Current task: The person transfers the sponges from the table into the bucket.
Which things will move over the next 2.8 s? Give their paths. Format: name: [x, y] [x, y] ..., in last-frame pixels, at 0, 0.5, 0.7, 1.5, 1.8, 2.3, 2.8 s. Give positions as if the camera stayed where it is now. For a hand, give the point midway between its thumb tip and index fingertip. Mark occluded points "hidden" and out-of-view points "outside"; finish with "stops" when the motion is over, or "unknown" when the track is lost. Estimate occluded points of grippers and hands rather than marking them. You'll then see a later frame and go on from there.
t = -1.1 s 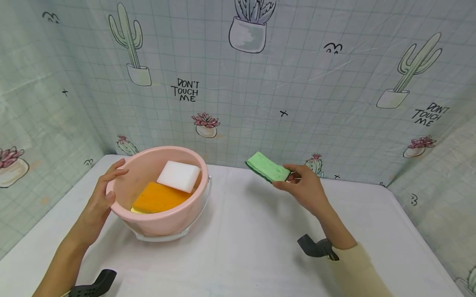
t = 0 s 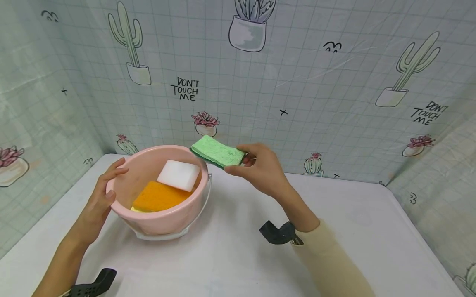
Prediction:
green sponge with dark scouring side: [217, 153] [190, 160] [181, 165] [153, 190] [150, 195] [154, 197] [158, 197]
right hand: [229, 160] [202, 167] [194, 171] [165, 196] [165, 201] [157, 195] [187, 180]

